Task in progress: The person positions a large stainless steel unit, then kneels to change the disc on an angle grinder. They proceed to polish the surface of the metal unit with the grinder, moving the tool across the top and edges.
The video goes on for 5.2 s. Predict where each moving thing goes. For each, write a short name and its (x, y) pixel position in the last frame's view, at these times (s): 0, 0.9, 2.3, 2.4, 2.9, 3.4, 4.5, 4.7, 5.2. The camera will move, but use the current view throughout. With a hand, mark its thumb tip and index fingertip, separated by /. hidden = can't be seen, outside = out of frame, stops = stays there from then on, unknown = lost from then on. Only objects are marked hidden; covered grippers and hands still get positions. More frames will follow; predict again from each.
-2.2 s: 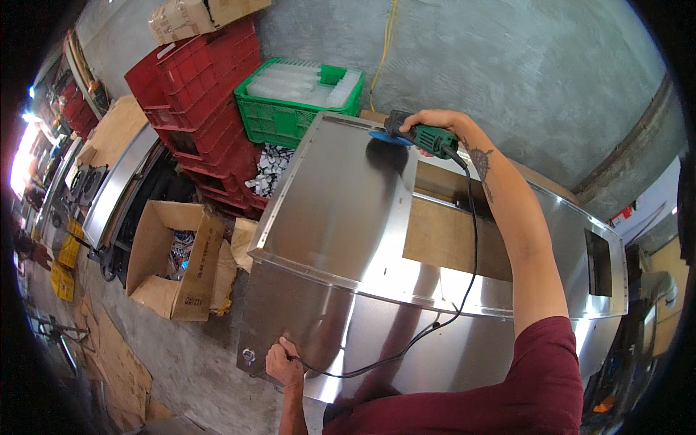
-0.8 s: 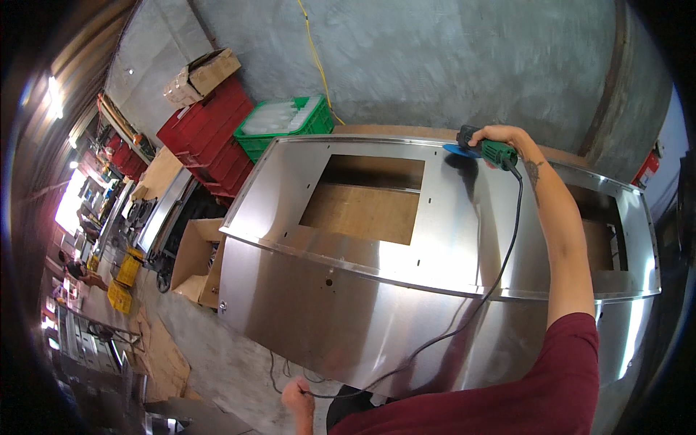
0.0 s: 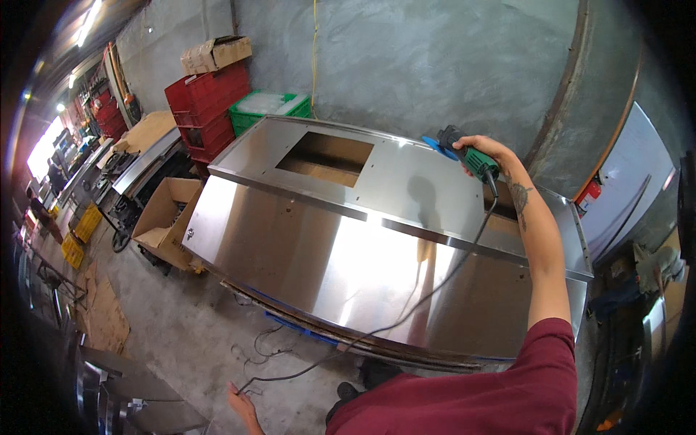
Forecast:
green and black angle grinder: (468, 154) (452, 148) (418, 137) (416, 135) (447, 145) (492, 160) (560, 192) (567, 197) (576, 201)
blue and grey sanding disc: (438, 147) (431, 150) (399, 139) (397, 137) (427, 147) (474, 161) (542, 189) (550, 193) (560, 198)
left hand: (237, 386)/(236, 385) (372, 268)/(372, 276) (370, 273)/(371, 280) (370, 274)/(370, 281) (369, 271)/(368, 277) (367, 266)/(363, 275) (408, 279)/(403, 293) (411, 280)/(404, 292) (416, 281)/(409, 292)
right hand: (455, 144)/(461, 157) (441, 145)/(447, 153) (406, 130)/(412, 141) (404, 129)/(410, 140) (436, 140)/(441, 150) (482, 154)/(487, 163) (552, 187)/(554, 194) (559, 191)/(561, 199) (569, 195)/(572, 205)

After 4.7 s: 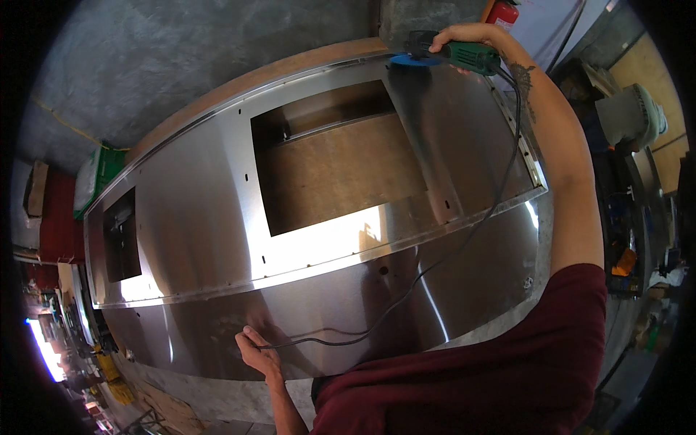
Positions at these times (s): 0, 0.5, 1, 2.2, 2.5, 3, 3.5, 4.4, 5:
green and black angle grinder: (455, 53) (478, 55) (499, 54) (160, 410) (149, 423) (91, 329) (93, 294) (97, 290) (99, 290)
blue and grey sanding disc: (414, 60) (441, 58) (461, 52) (123, 397) (112, 410) (76, 325) (84, 293) (91, 290) (92, 290)
left hand: (246, 329)/(253, 338) (253, 325)/(258, 334) (248, 329)/(255, 336) outside/(198, 420) outside/(172, 427) (144, 372)/(155, 373) (144, 336)/(148, 339) stops
right hand: (431, 49)/(444, 58) (458, 48)/(472, 62) (481, 45)/(493, 58) (168, 432)/(154, 399) outside/(154, 421) (100, 345)/(92, 319) (100, 306)/(91, 281) (103, 302)/(95, 280) (105, 302)/(98, 280)

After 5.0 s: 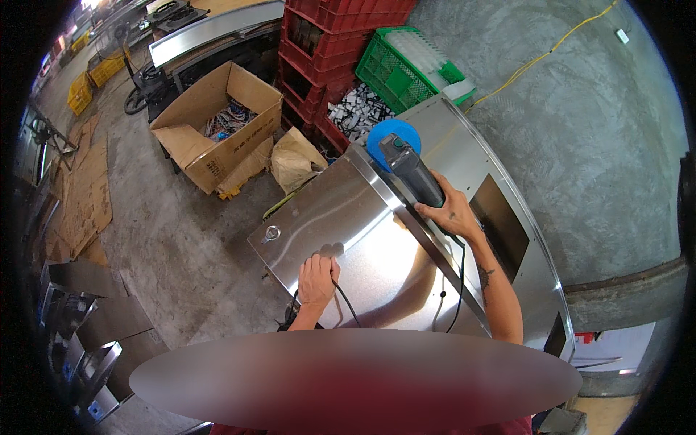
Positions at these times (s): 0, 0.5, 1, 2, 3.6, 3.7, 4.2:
green and black angle grinder: (419, 181) (419, 181) (422, 190) (472, 258) (529, 360) (530, 363) (538, 373)
blue and grey sanding disc: (394, 145) (394, 146) (402, 154) (464, 230) (533, 352) (534, 354) (543, 366)
left hand: (334, 260)/(328, 266) (334, 259)/(328, 265) (335, 258)/(328, 263) (303, 344)/(297, 347) outside outside outside
right hand: (419, 208)/(428, 174) (419, 210)/(428, 173) (426, 220)/(436, 183) (471, 283)/(481, 246) (524, 370)/(535, 350) (525, 374)/(536, 353) (533, 383)/(543, 365)

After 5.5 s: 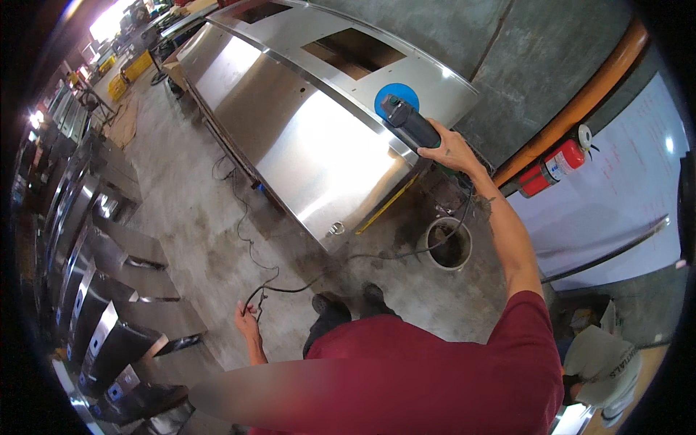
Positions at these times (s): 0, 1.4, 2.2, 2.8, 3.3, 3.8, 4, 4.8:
green and black angle grinder: (418, 129) (302, 229) (157, 217) (144, 171) (141, 169) (173, 174) (184, 180) (204, 181)
blue and grey sanding disc: (397, 103) (269, 176) (129, 185) (132, 137) (137, 145) (170, 155) (181, 162) (194, 165)
metal grinder lock nut: hidden hidden hidden (133, 134) (138, 144) (170, 154) (181, 161) (194, 164)
left hand: (239, 301)/(252, 308) (333, 305)/(300, 276) (181, 261)/(183, 254) (133, 185)/(137, 181) (138, 161)/(148, 164) (158, 169)/(175, 167) (172, 172)/(187, 172) (192, 173)/(202, 171)
right hand: (422, 152)/(428, 120) (298, 239)/(295, 239) (155, 228)/(159, 232) (139, 175)/(144, 177) (136, 180)/(150, 184) (168, 188)/(181, 189) (181, 193)/(193, 192) (234, 183)/(241, 178)

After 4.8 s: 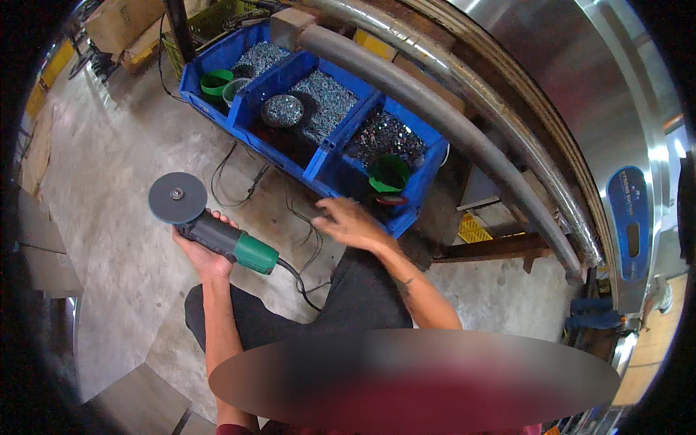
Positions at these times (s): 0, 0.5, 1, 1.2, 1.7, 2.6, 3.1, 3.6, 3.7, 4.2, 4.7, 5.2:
green and black angle grinder: (222, 237) (227, 235) (223, 239) (221, 240) (225, 238) (249, 238) (256, 237) (241, 243) (242, 242) (251, 248) (239, 255) (243, 251)
blue and grey sanding disc: (177, 197) (184, 189) (178, 196) (176, 197) (183, 193) (249, 183) (252, 176) (233, 179) (232, 172) (228, 180) (204, 196) (210, 192)
small red abrasive disc: (390, 200) (385, 199) (397, 166) (395, 169) (397, 167) (389, 176) stops
metal grinder lock nut: (176, 194) (184, 186) (177, 192) (176, 193) (183, 189) hidden hidden hidden hidden hidden (192, 203) (195, 198)
left hand: (175, 221)/(206, 211) (178, 215)/(211, 206) (173, 223)/(206, 213) (171, 225)/(206, 216) (176, 221)/(212, 211) (215, 205)/(247, 204) (225, 202)/(245, 197) (201, 208)/(231, 196) (204, 207)/(234, 195) (203, 213)/(233, 201) (186, 219)/(220, 211) (196, 212)/(226, 205)
right hand: (316, 223)/(320, 204) (396, 204)/(395, 193) (393, 166)/(403, 167) (394, 172)/(401, 170) (401, 167)/(408, 161) (260, 184)/(262, 165) (249, 197)/(256, 166) (234, 199)/(240, 189) (232, 184)/(239, 166) (242, 207)/(235, 169) (193, 207)/(198, 191) (201, 204)/(200, 193)

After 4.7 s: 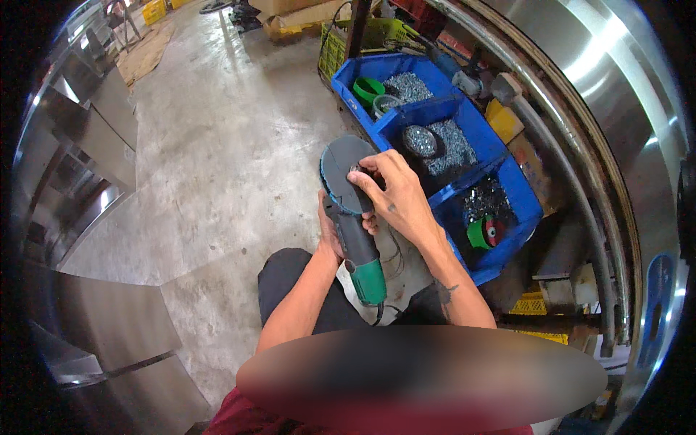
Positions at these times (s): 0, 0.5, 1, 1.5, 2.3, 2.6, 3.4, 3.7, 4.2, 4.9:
blue and grey sanding disc: (349, 174) (352, 174) (366, 175) (371, 176) (369, 177) (364, 177) (353, 177) stops
metal grinder lock nut: (356, 172) (358, 169) (372, 171) (378, 173) (373, 173) (369, 173) (357, 173) stops
left hand: (317, 185)/(361, 193) (327, 185)/(365, 192) (332, 181)/(372, 192) (332, 182)/(371, 192) (331, 185)/(373, 189) (333, 189)/(373, 192) (329, 188)/(370, 190) stops
right hand: (357, 176)/(364, 165) (363, 177)/(364, 168) (377, 176)/(378, 164) (383, 178)/(384, 165) (373, 180)/(379, 172) (382, 200)/(365, 180) (368, 185)/(366, 171) (382, 182)/(372, 163) (365, 173)/(363, 163) (357, 176)/(362, 167)

